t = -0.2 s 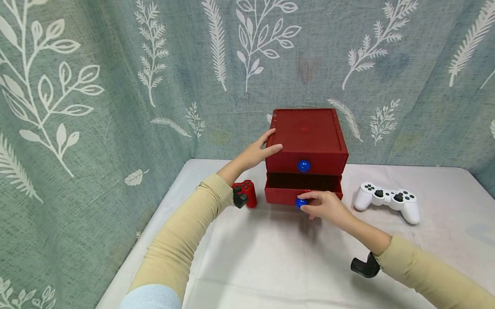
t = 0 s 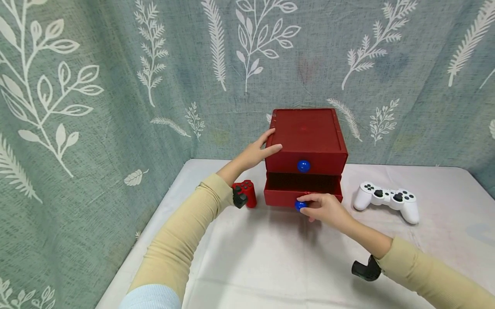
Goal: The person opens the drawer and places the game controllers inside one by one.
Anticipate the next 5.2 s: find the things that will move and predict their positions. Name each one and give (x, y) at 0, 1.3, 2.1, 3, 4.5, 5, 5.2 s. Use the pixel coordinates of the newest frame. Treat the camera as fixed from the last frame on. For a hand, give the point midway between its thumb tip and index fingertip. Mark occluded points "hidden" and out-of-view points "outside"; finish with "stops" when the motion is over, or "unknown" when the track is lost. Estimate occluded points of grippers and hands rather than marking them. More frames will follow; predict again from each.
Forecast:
right hand: (289, 206) (290, 216) (314, 196) (361, 166) (387, 188) (385, 194) (383, 195)

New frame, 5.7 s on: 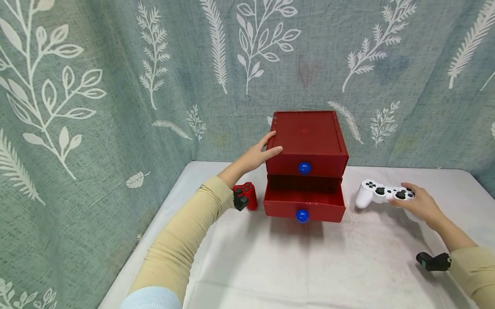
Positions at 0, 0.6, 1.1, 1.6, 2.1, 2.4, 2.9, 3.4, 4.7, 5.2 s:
white game controller: (388, 195) (394, 185) (396, 181) (390, 183) (379, 187) (367, 187) (347, 188) (330, 190) (307, 190) (307, 196)
right hand: (385, 191) (391, 180) (394, 176) (390, 177) (375, 181) (363, 181) (342, 182) (326, 184) (304, 184) (303, 190)

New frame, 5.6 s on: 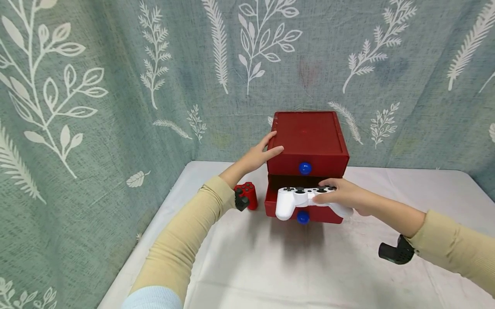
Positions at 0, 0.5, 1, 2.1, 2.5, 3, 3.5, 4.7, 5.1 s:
right hand: (306, 192) (307, 198) (304, 188) (298, 199) (296, 200) (298, 198) (299, 194) (302, 230) (296, 232)

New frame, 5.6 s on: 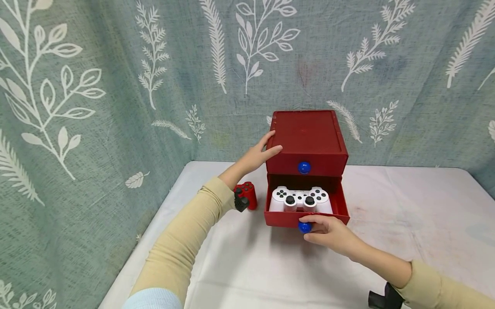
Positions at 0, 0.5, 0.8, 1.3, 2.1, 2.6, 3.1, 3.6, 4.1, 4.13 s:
red drawer with blue knob: (306, 214) (306, 213) (305, 210) (306, 201) (304, 189) (304, 186) stops
right hand: (291, 228) (291, 227) (290, 224) (291, 215) (290, 196) (290, 188) (290, 186) (293, 183) (292, 167) (291, 167)

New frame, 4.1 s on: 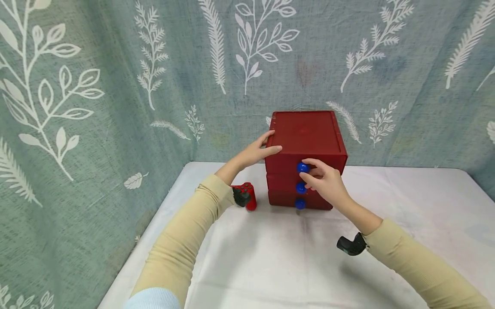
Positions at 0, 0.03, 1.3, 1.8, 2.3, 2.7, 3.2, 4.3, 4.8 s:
red drawer with blue knob: (305, 166) (305, 166) (305, 166) (305, 166) (305, 166) (305, 166) (305, 166) (305, 174) (305, 180)
right hand: (291, 168) (291, 168) (292, 168) (292, 168) (304, 154) (316, 139) (294, 166) (291, 186) (292, 196)

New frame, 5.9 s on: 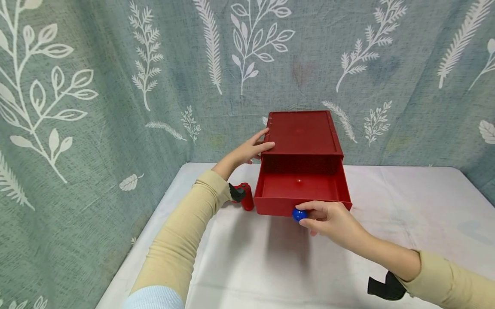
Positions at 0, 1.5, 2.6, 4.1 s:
right hand: (289, 216) (312, 129) (312, 136) (312, 137)

